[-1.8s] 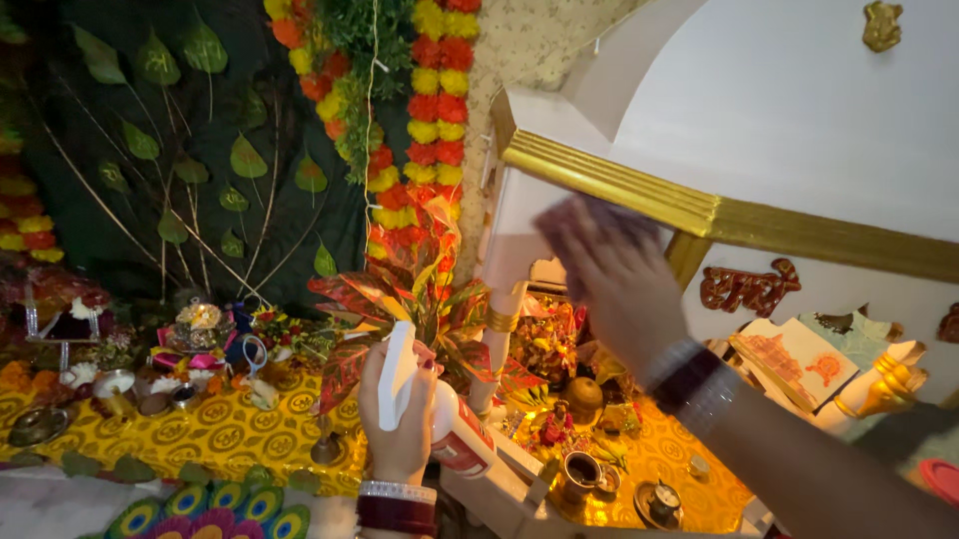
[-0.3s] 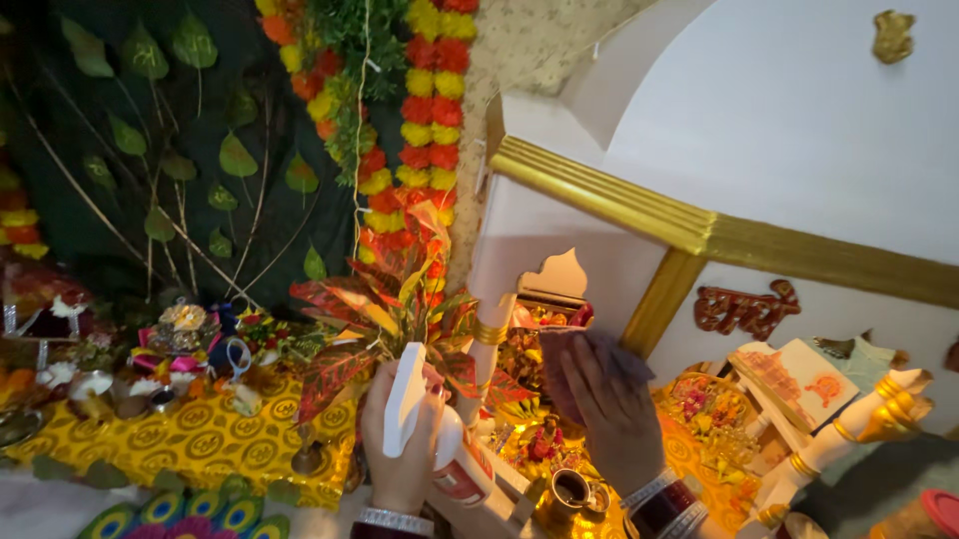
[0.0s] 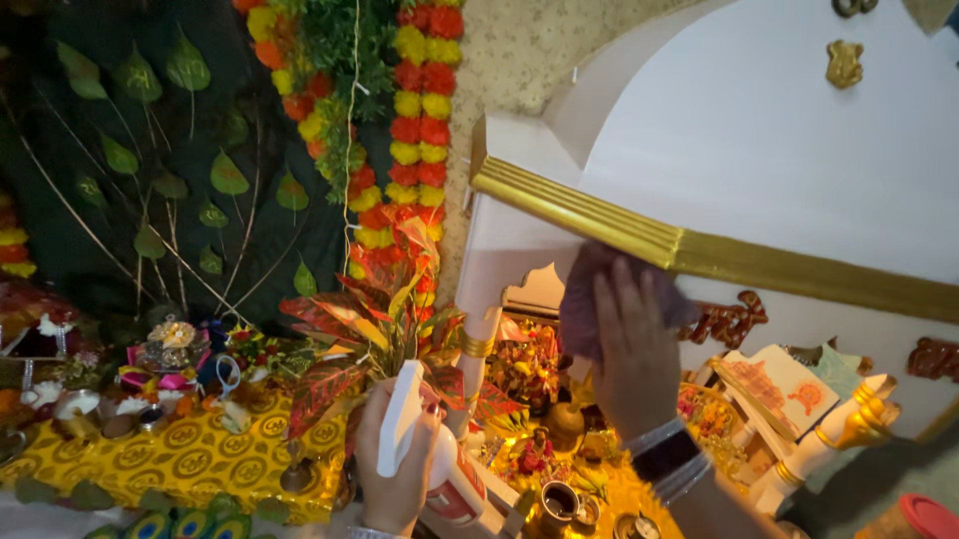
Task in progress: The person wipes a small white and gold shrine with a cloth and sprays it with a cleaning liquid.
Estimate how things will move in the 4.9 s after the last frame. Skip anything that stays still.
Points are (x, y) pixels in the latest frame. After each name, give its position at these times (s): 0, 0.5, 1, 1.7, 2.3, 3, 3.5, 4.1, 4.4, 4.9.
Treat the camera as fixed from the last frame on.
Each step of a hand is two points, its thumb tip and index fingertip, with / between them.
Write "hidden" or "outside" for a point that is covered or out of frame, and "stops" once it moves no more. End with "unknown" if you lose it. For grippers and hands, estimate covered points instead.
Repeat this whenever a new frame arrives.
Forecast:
white spray bottle with red label: (441, 463) (438, 453) hidden hidden hidden hidden hidden (364, 60) outside outside
purple cloth: (614, 296) (548, 247) (481, 279) (574, 266) outside hidden (392, 252) (640, 425) (613, 410) (619, 534)
left hand: (430, 414)/(421, 391) (427, 409)/(420, 388) (424, 386)/(398, 360) (543, 270)/(469, 252) unknown
right hand: (602, 336)/(608, 275) (546, 285)/(537, 227) (467, 312)/(455, 258) (535, 286)/(502, 247) outside/(947, 108) unknown

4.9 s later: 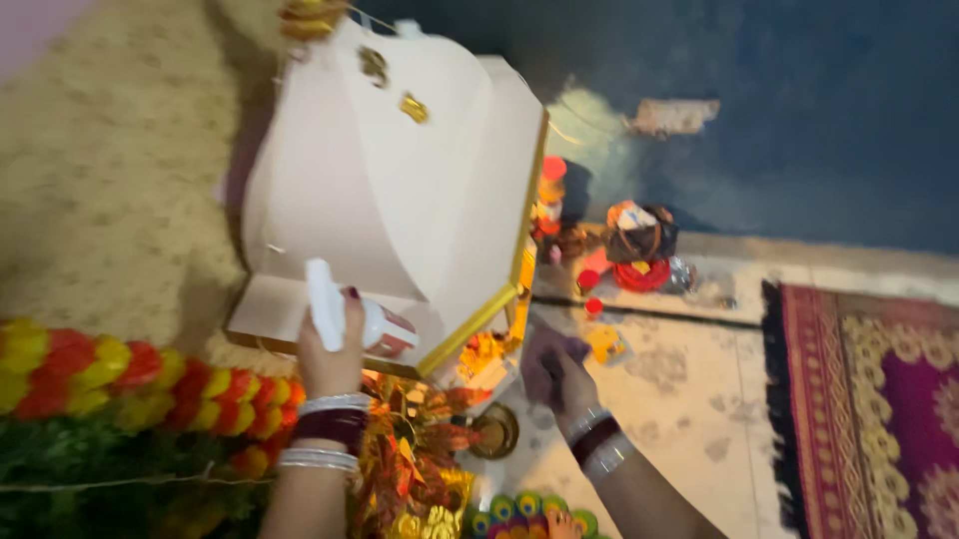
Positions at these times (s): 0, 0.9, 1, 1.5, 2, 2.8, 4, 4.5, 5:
white spray bottle with red label: (364, 322) (362, 320) (362, 316) (364, 318) (358, 311) (348, 304) (332, 295) (322, 325) (321, 316)
purple cloth: (548, 359) (505, 348) (508, 349) (509, 347) (507, 354) (490, 285) (488, 206) (449, 109) (405, 276)
left hand: (356, 297)/(347, 297) (356, 295)/(350, 290) (355, 296)/(350, 289) (360, 293)/(351, 282) (352, 289)/(347, 278) (347, 282)/(338, 273) (330, 267)/(322, 263) (319, 306)/(319, 297) (321, 298)/(274, 277)
right hand: (562, 354)/(551, 350) (500, 359)/(505, 347) (501, 353)/(500, 353) (501, 352)/(501, 347) (503, 357)/(500, 352) (511, 308)/(491, 274) (494, 189)/(488, 177) (454, 109)/(444, 86) (422, 285)/(407, 270)

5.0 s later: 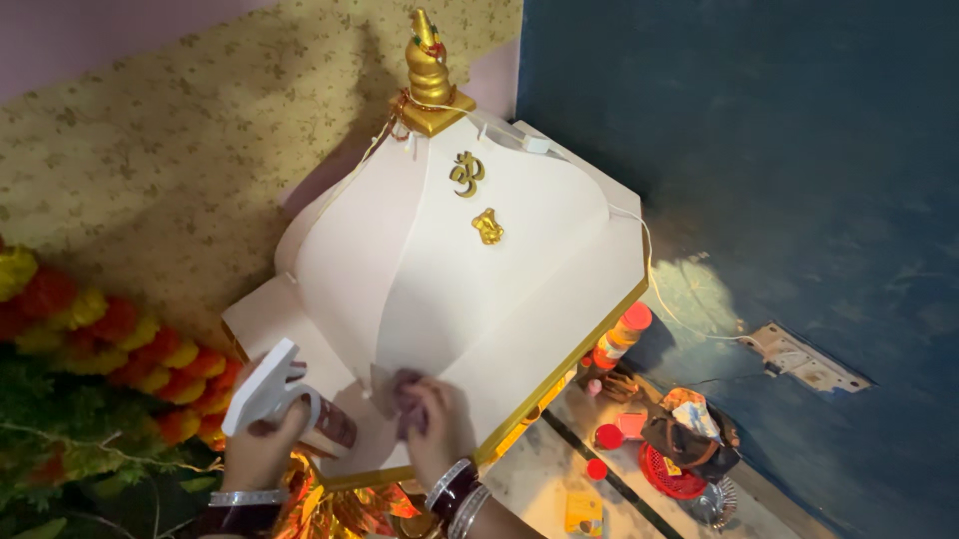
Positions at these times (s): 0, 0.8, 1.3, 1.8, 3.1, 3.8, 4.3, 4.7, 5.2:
purple cloth: (409, 401) (569, 234) (472, 358) (463, 407) (483, 416) (607, 264) (589, 283) (587, 314) (609, 305)
left hand: (304, 404)/(279, 357) (217, 447)/(219, 448) (309, 468)/(297, 436) (428, 395)/(428, 377) (478, 417)/(466, 414) (477, 387)/(467, 369) (479, 377)/(474, 360) (480, 377)/(472, 352) (506, 402)/(497, 346)
right hand: (418, 421)/(414, 397) (569, 238)/(579, 208) (499, 349)/(482, 331) (497, 378)/(470, 353) (490, 438)/(478, 392) (616, 271)/(599, 257) (593, 295)/(579, 279) (601, 334)/(584, 305) (625, 321)/(607, 298)

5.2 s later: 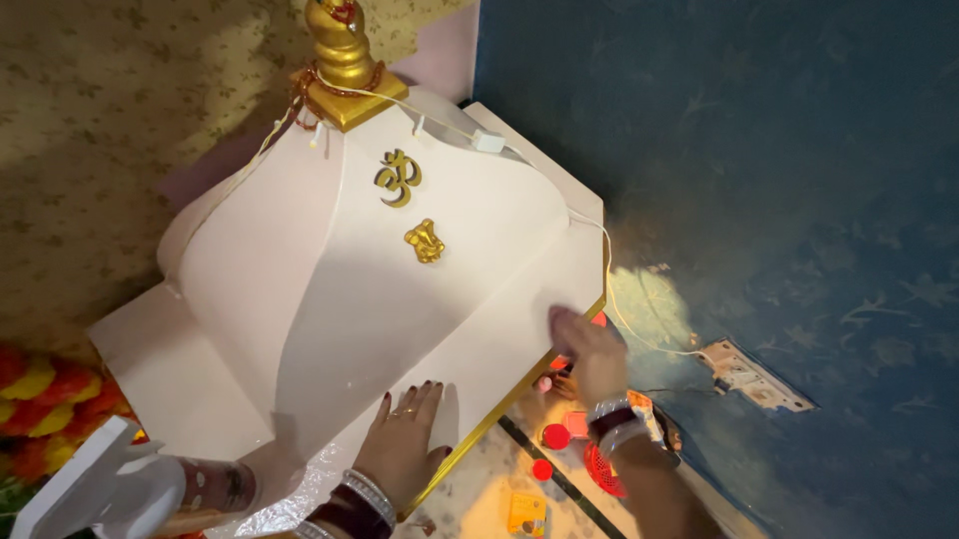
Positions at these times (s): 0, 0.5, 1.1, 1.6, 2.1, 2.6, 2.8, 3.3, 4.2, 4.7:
white spray bottle with red label: (157, 491) (157, 491) (157, 491) (157, 491) (180, 504) outside outside outside outside outside
purple cloth: (565, 328) (506, 313) (586, 231) (451, 378) (435, 408) (381, 480) (318, 506) (194, 446) (151, 467) (69, 402)
left hand: (444, 451)/(436, 382) (428, 479)/(422, 396) (441, 474)/(436, 413) (361, 497)/(373, 460) (200, 534)/(77, 519) outside outside outside outside outside
right hand: (582, 346)/(564, 320) (504, 332)/(495, 307) (575, 241)/(579, 222) (430, 394)/(424, 357) (434, 432)/(427, 400) (359, 499)/(361, 459) (289, 528)/(292, 484) (170, 465)/(145, 433) (150, 508)/(129, 508) (70, 435)/(65, 438)

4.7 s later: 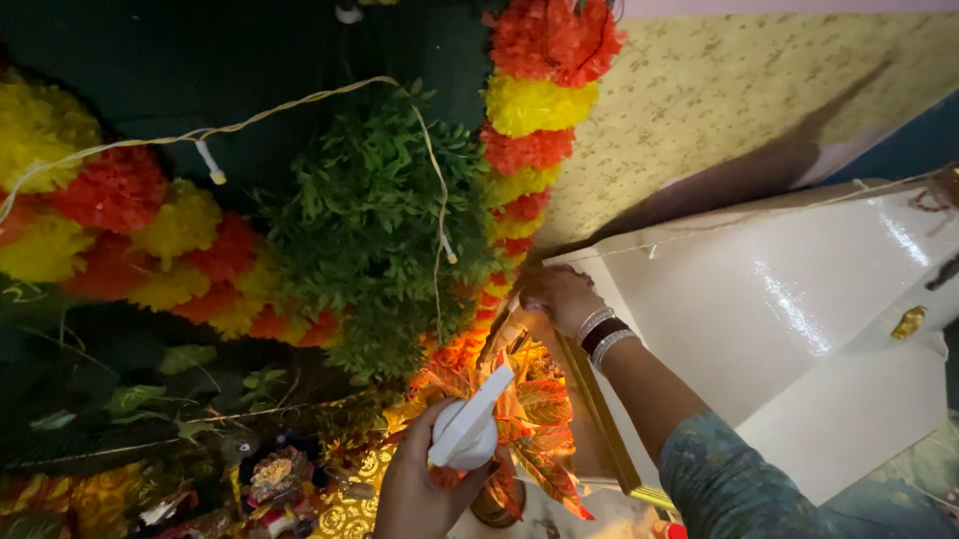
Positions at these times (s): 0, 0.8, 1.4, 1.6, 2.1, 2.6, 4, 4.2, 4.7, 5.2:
white spray bottle with red label: (466, 433) (475, 421) (481, 417) (480, 423) (470, 427) (500, 449) outside outside outside outside
purple cloth: (548, 284) (574, 325) (595, 389) (562, 288) (565, 300) (624, 424) outside outside outside outside
left hand: (490, 464)/(459, 395) (499, 456)/(459, 388) (503, 452)/(466, 390) (501, 462)/(465, 392) (494, 464)/(459, 396) (525, 506)/(498, 424) outside outside outside outside
right hand: (533, 305)/(530, 305) (564, 356)/(545, 340) (587, 423)/(572, 416) (550, 319)/(545, 317) (547, 330)/(534, 313) (598, 466)/(584, 430) outside outside outside outside

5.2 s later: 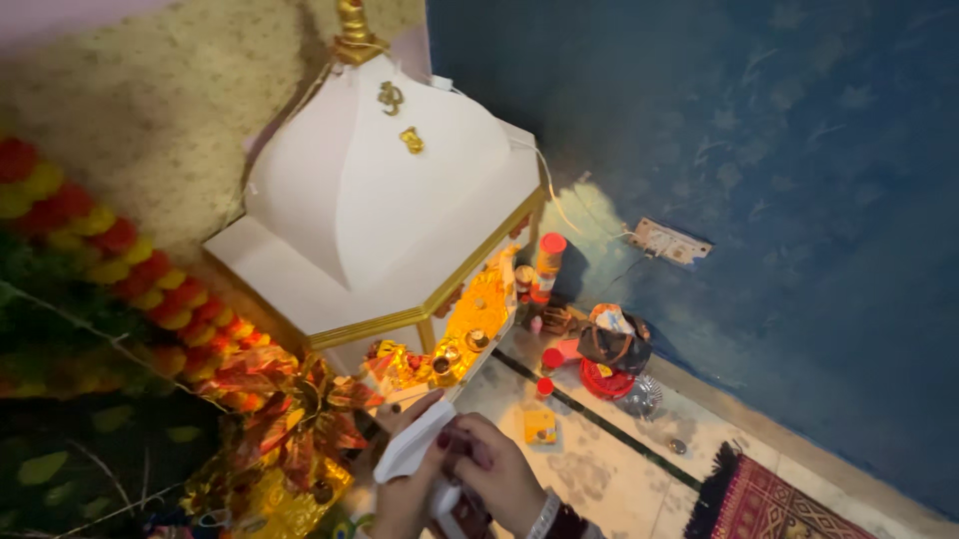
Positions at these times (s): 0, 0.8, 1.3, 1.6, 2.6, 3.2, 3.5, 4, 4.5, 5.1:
white spray bottle with red label: (442, 482) (573, 505) outside outside outside outside outside outside (470, 505) (440, 469)
purple cloth: (468, 446) (601, 450) outside outside outside outside outside (600, 487) (568, 400) (486, 417)
left hand: (445, 438)/(433, 395) (557, 446)/(541, 425) outside outside outside outside outside outside (465, 456)/(448, 458) (464, 443)/(455, 437)
right hand: (452, 453)/(443, 428) (601, 456)/(602, 437) outside outside outside outside outside (599, 468)/(570, 443) (569, 376)/(552, 370) (498, 384)/(467, 383)

